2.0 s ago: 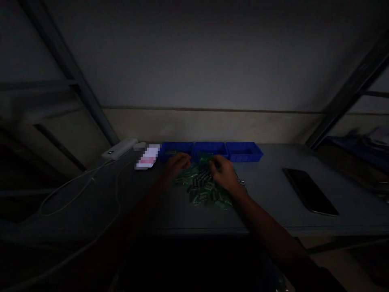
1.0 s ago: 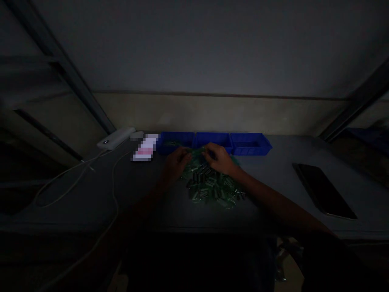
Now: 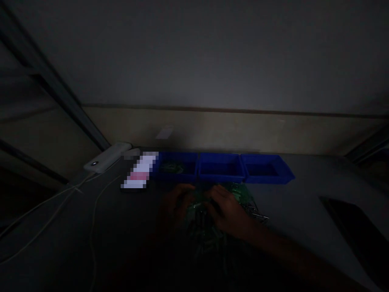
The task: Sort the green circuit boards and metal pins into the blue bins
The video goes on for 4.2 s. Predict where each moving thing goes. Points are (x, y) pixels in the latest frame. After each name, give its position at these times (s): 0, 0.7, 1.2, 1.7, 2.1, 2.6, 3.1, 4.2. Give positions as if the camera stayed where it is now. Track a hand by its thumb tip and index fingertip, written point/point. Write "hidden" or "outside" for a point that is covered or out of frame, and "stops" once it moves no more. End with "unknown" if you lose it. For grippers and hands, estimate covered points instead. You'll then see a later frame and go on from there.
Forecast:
small green plastic packet: (199, 198) (201, 198) (200, 201) (194, 188) (183, 170) hidden hidden hidden
left hand: (192, 193)/(195, 190) (197, 196)/(200, 194) (194, 202)/(197, 197) (187, 185)/(188, 186) (177, 173)/(177, 168) (194, 195)/(195, 199) (192, 183)/(200, 189) (195, 204)/(196, 206)
right hand: (207, 203)/(203, 202) (209, 199)/(206, 201) (208, 201)/(203, 203) (210, 195)/(199, 188) (186, 259)/(186, 245) (209, 196)/(217, 181) (214, 204)/(211, 203) (209, 200)/(213, 207)

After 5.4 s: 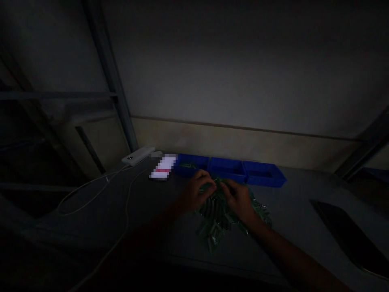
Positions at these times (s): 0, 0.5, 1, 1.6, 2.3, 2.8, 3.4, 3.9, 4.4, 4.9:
small green plastic packet: (217, 186) (205, 170) hidden hidden hidden hidden hidden hidden hidden hidden
small green plastic packet: hidden hidden hidden hidden (211, 189) (212, 186) (224, 182) (219, 183) (215, 184) (217, 186)
left hand: (215, 186)/(216, 188) (206, 173)/(203, 178) unknown
right hand: (221, 183)/(217, 186) (225, 191)/(212, 188) (222, 191)/(212, 187) (218, 189)/(212, 190) (216, 191)/(211, 192) (214, 188)/(215, 192) (231, 177)/(230, 182) (228, 183)/(226, 185) (223, 188)/(224, 184) (222, 184)/(228, 191)

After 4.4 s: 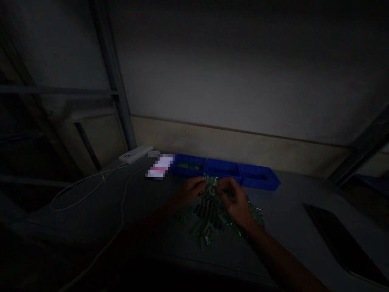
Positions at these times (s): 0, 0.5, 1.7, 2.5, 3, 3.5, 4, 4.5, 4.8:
small green plastic packet: (210, 185) (213, 187) (213, 185) (213, 185) (211, 189) (213, 193) (212, 190) stops
left hand: (210, 182)/(205, 191) (208, 182)/(206, 188) (208, 187)/(206, 191) (208, 187)/(205, 189) (209, 183)/(205, 190) (210, 190)/(209, 190) (206, 190)/(207, 190) (213, 189)/(209, 190) (212, 187)/(206, 191)

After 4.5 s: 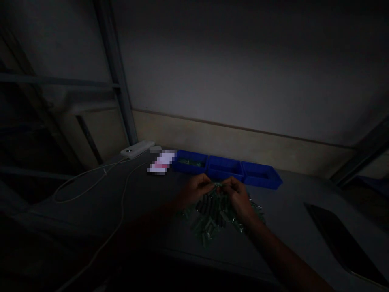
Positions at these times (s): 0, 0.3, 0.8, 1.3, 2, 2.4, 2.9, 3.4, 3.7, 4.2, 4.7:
small green plastic packet: (217, 187) (217, 187) (213, 186) (214, 184) (220, 184) (216, 183) (215, 184) stops
left hand: (215, 186)/(211, 187) (214, 184)/(208, 188) (210, 185)/(208, 184) (208, 183)/(208, 182) (216, 185)/(216, 182) (213, 180)/(211, 186) (217, 187)/(213, 184) (213, 184)/(213, 179) (209, 182)/(214, 178) (209, 182)/(214, 179) (209, 178)/(212, 182)
right hand: (223, 188)/(222, 189) (221, 188)/(222, 187) (217, 190)/(216, 187) (217, 184)/(221, 189) (220, 190)/(222, 183) (220, 189)/(217, 184) (215, 188)/(218, 188) (216, 185)/(217, 190) stops

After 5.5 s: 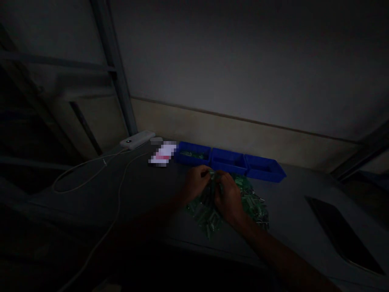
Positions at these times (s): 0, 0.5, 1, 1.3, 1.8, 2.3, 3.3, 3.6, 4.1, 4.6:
small green plastic packet: (213, 176) (214, 175) (219, 176) (219, 176) (216, 176) (221, 175) (225, 176) (226, 173) (223, 174) (223, 172)
left hand: (210, 174)/(214, 174) (210, 175)/(214, 173) (215, 173)/(216, 176) (216, 172)/(216, 174) (215, 170)/(214, 175) (218, 172)/(217, 175) (216, 176)/(218, 180) (222, 180)/(220, 179) (216, 176)/(217, 177) (216, 175)/(215, 171)
right hand: (219, 185)/(211, 183) (216, 181)/(216, 179) (222, 173)/(220, 179) (221, 174)/(219, 178) (219, 175)/(218, 179) (227, 171)/(227, 177) (234, 171)/(232, 177) (236, 169)/(234, 177) (222, 175)/(226, 174) (222, 176)/(224, 174)

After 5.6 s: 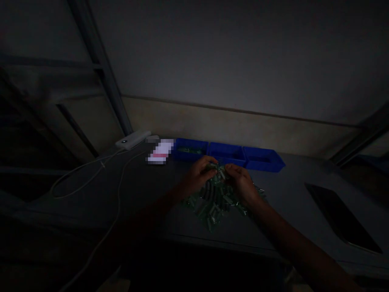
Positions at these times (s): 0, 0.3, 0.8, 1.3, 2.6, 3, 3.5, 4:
small green plastic packet: hidden hidden hidden hidden hidden (205, 173) (210, 158) (217, 167)
left hand: (217, 171)/(217, 164) (215, 170)/(218, 167) (216, 172)/(219, 166) (216, 173)/(217, 164) (205, 160)/(204, 157) (207, 177)/(208, 167) (205, 162)/(204, 152) (212, 165)/(211, 169)

